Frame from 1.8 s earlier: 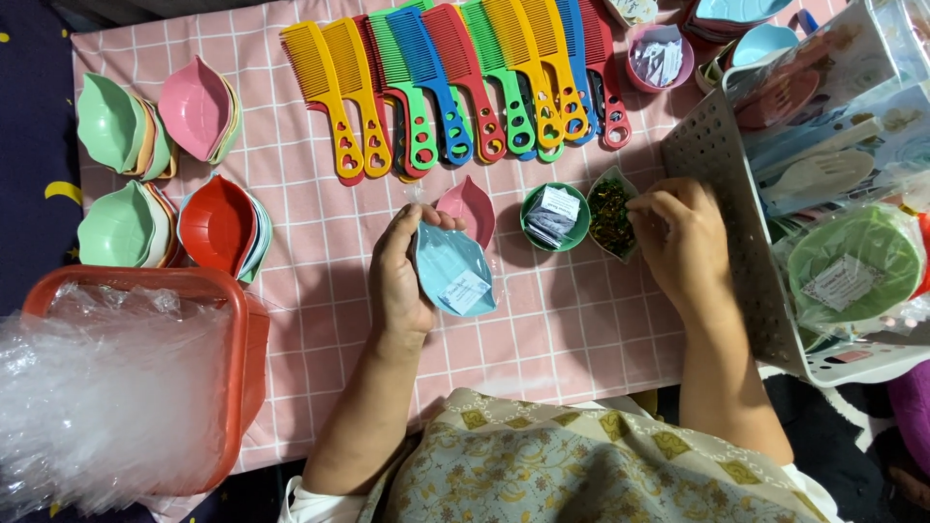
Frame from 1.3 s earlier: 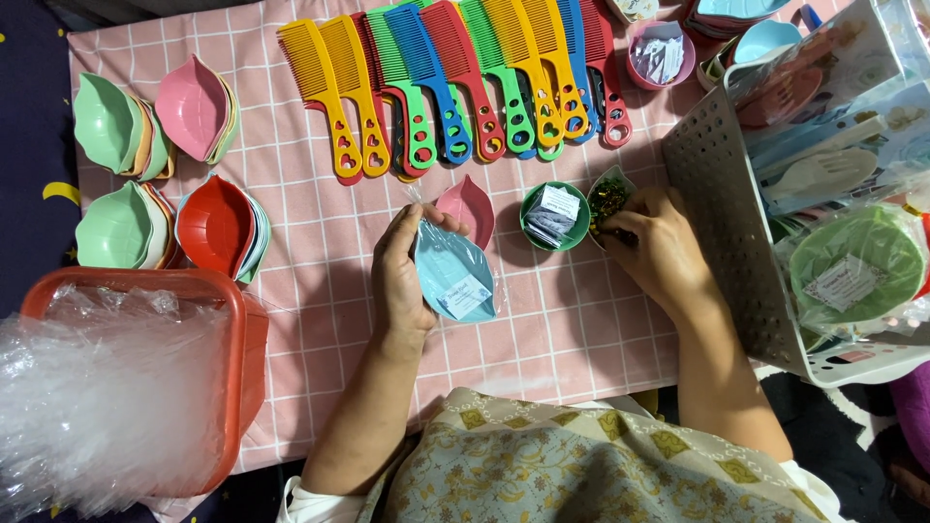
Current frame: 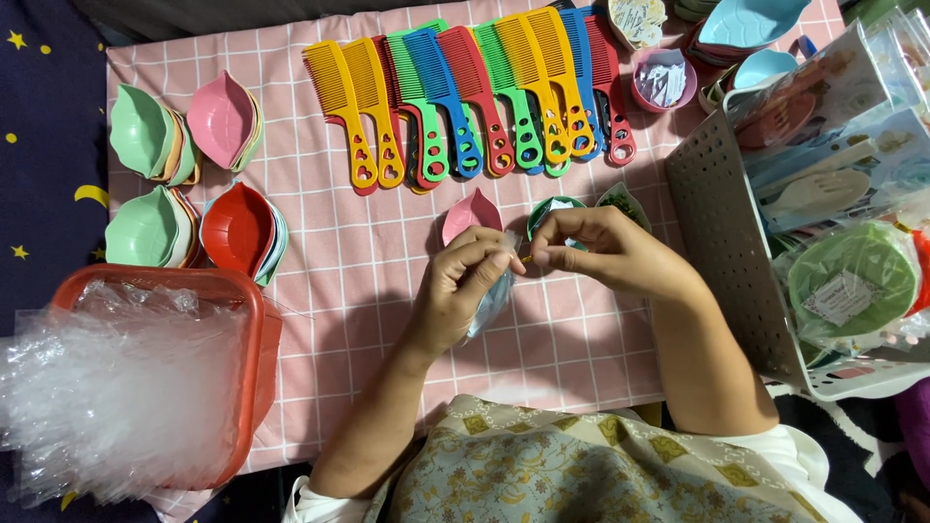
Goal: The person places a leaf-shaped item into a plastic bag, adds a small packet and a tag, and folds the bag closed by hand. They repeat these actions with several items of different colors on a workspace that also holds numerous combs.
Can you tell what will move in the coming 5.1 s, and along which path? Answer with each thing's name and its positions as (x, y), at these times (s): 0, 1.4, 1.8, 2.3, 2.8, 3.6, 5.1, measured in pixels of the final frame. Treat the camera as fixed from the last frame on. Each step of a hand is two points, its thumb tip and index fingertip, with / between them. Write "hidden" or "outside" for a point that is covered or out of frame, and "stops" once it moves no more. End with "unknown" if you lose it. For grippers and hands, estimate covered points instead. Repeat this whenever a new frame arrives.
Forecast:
blue leaf dish in clear bag: (490, 302) (510, 307) (513, 309) (501, 285) (500, 273) (504, 301) (510, 313)
gold twist tie: (526, 260) (514, 273) (515, 276) hidden hidden hidden (506, 268)
left hand: (507, 255)/(523, 272) (508, 267)/(512, 286) (515, 271)/(520, 267) (487, 261)/(507, 249) (487, 268)/(506, 253) (501, 275)/(521, 280) (497, 258)/(505, 243)
right hand: (527, 261)/(529, 264) (515, 275)/(524, 275) (519, 282)/(525, 282) (505, 263)/(513, 262) (510, 267)/(518, 273) (520, 272)/(517, 276) (504, 284)/(493, 268)

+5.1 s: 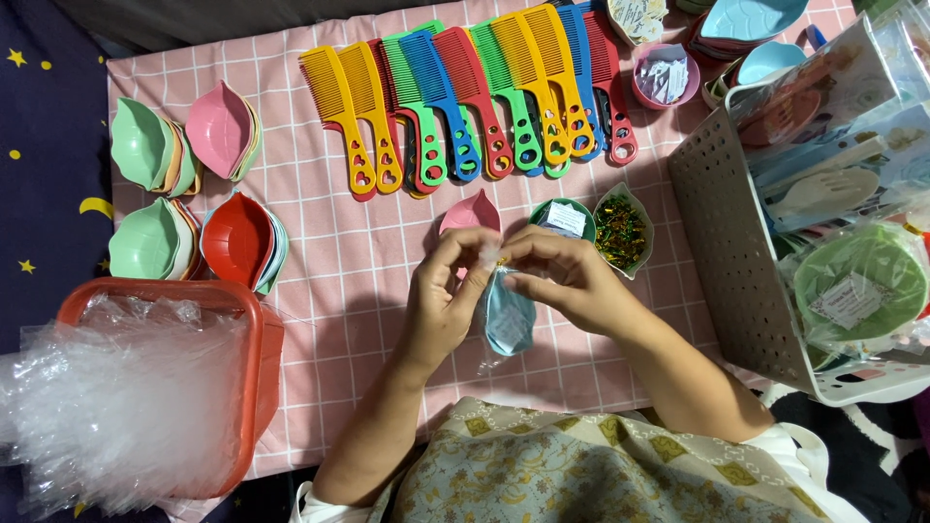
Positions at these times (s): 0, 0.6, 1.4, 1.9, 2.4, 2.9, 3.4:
blue leaf dish in clear bag: (507, 312) (494, 303) (481, 308) (476, 284) (495, 275) (492, 271) (494, 265)
gold twist tie: (501, 267) (494, 265) (487, 245) (484, 235) stops
pink leaf dish: hidden hidden (465, 217) (467, 206) (413, 205) (416, 217) (416, 217)
left hand: (491, 257)/(500, 241) (481, 246)/(486, 239) (461, 222)/(458, 201) (458, 222)/(447, 196) (453, 233)/(474, 218) (475, 233)/(480, 232) (475, 231)/(480, 229)
right hand: (499, 283)/(488, 267) (495, 272)/(491, 250) (508, 251)/(503, 236) (470, 327)/(486, 279) (479, 338)/(477, 272) (473, 334)/(475, 265) (473, 329)/(474, 260)

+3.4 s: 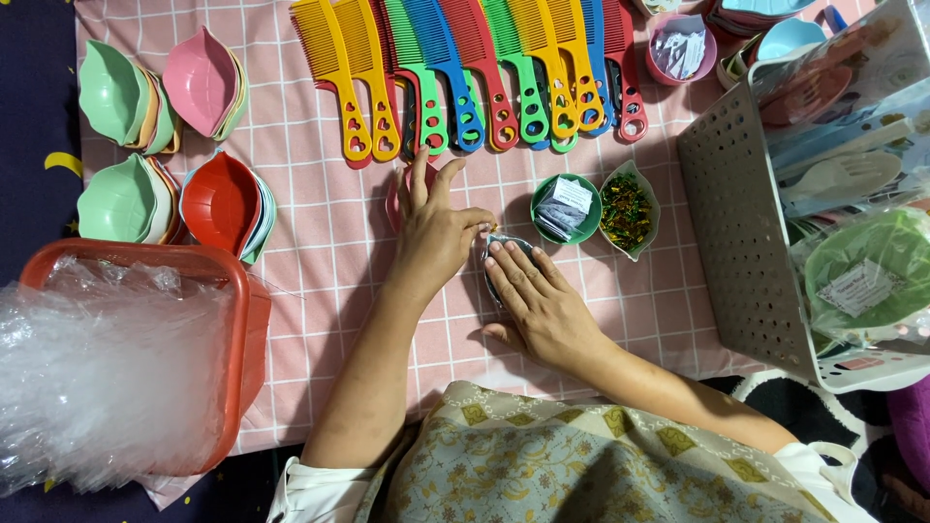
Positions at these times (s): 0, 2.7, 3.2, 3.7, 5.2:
blue leaf dish in clear bag: (506, 267) outside outside outside hidden
left hand: (485, 228)/(490, 227) (448, 211)/(460, 174) (438, 214)/(452, 180) (389, 214)/(412, 184) (284, 428)/(198, 447)
right hand: (480, 332)/(485, 261) outside unknown

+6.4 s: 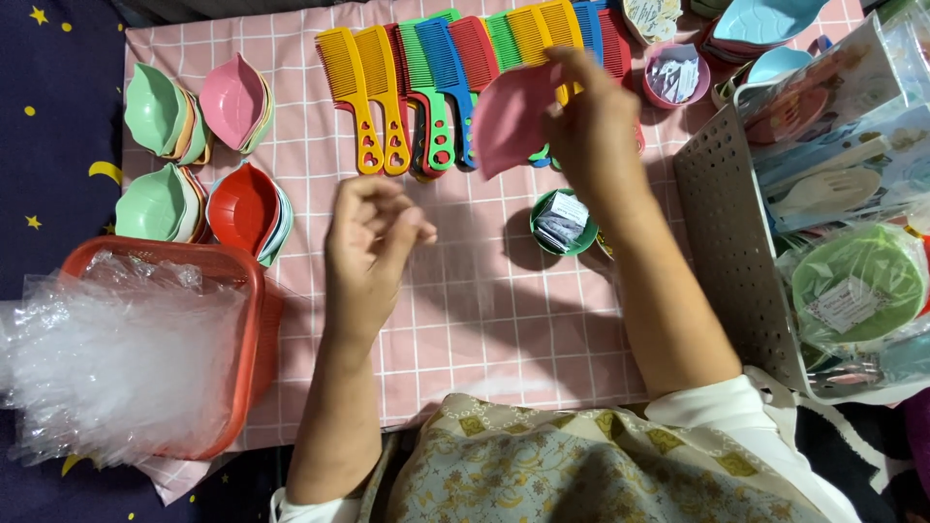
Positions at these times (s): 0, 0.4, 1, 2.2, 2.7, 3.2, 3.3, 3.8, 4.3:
pink leaf dish: (516, 119) (548, 112) (521, 129) (484, 187) (486, 204) (486, 218) (487, 225) (486, 216) (481, 203)
clear plastic bag: (450, 261) (472, 278) (473, 280) (462, 288) (471, 284) (475, 295) (465, 290) (477, 266) (476, 255)
left hand: (415, 211)/(397, 201) (470, 214)/(463, 200) (459, 214)/(459, 203) (467, 246)/(447, 191) (473, 232)/(461, 186) (481, 244)/(481, 222) (472, 238)/(473, 221) (469, 215)/(472, 217) (454, 193)/(471, 197)
right hand: (552, 115)/(544, 59) (596, 108)/(591, 43) (570, 128)/(551, 70) (519, 163)/(491, 128) (514, 177)/(485, 148) (513, 188)/(484, 166) (512, 193)/(482, 172) (520, 180)/(494, 152) (579, 214)/(585, 211)

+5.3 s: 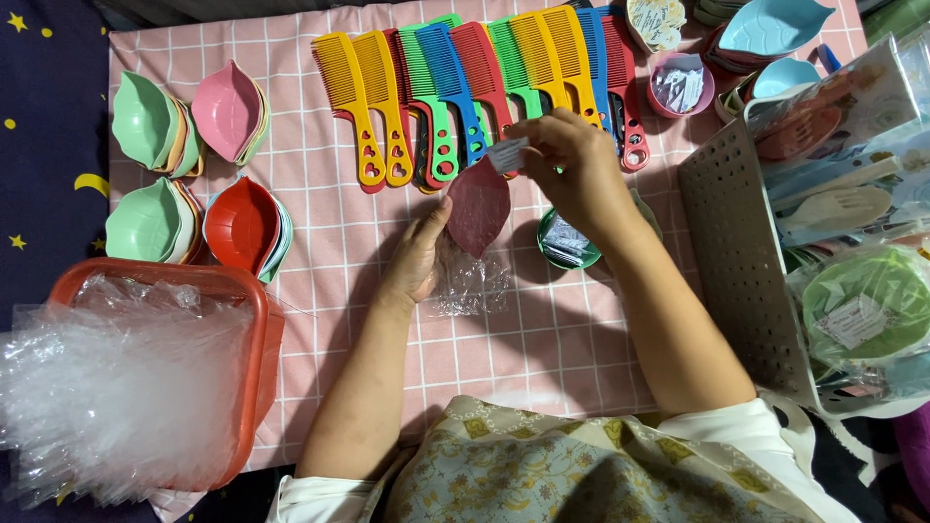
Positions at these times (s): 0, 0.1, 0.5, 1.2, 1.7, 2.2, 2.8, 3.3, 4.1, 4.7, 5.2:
pink leaf dish: (477, 206) (476, 207) (468, 206) (477, 276) (521, 201) (535, 211) (537, 216) (524, 224) (523, 219) (524, 233) (531, 218)
clear plastic bag: (471, 261) (470, 261) (466, 263) (468, 275) (521, 188) (535, 194) (539, 199) (525, 205) (523, 201) (530, 216) (530, 208)
white paper tag: (507, 154) (494, 161) (468, 213) (474, 275) (523, 202) (533, 227) (533, 239) (516, 244) (520, 236) (528, 233) (534, 230)
left hand: (453, 197)/(469, 190) (451, 199)/(466, 190) (441, 193)/(459, 180) (444, 204)/(476, 197) (448, 152)/(488, 108) (486, 163)/(505, 151) (506, 169)/(514, 145) (500, 162)/(526, 157) (467, 156)/(472, 146) (518, 183)/(518, 177) (504, 188)/(511, 177)
right hand: (524, 152)/(509, 130) (512, 158)/(496, 141) (485, 195)/(480, 178) (465, 210)/(464, 187) (564, 160)/(561, 155) (589, 144)/(590, 130) (577, 148)/(589, 145) (545, 170)/(550, 160) (575, 150)/(575, 151) (546, 201)/(554, 144) (541, 199)/(535, 191)

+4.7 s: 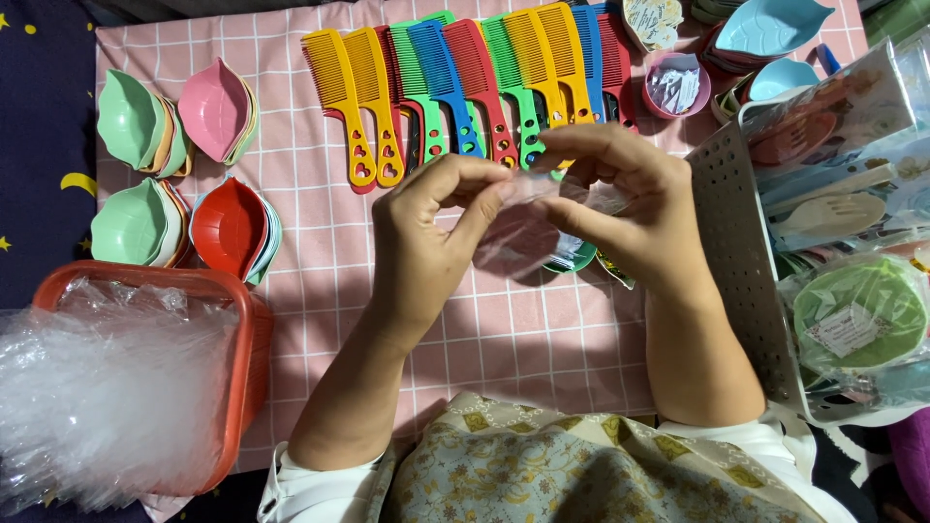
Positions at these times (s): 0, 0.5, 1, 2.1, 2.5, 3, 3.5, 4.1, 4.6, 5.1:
pink leaf dish: (517, 235) (524, 220) (529, 235) (524, 240) (525, 239) (525, 245) (528, 252) (536, 249) (531, 257) (528, 252)
clear plastic bag: (523, 218) (523, 209) (529, 225) (524, 236) (524, 235) (524, 237) (526, 246) (536, 241) (531, 251) (528, 248)
white paper tag: (521, 234) (527, 232) hidden (517, 265) (518, 266) (514, 269) hidden hidden hidden hidden
left hand: (510, 184)/(511, 179) (497, 189)/(504, 178) (518, 212)/(520, 187) (493, 188)/(492, 181) (492, 199)/(497, 184) (499, 196)/(500, 190) (501, 188)/(501, 188) (526, 193)/(526, 188) (507, 188)/(511, 195) (513, 192)/(516, 202)
right hand: (539, 203)/(548, 145) (535, 200)/(528, 193) (537, 199)/(533, 182) (505, 184)/(502, 178) (510, 180)/(500, 178) (527, 176)/(510, 175) (524, 191)/(514, 200) (547, 181)/(531, 193) (533, 189)/(520, 202) (529, 192)/(527, 189)

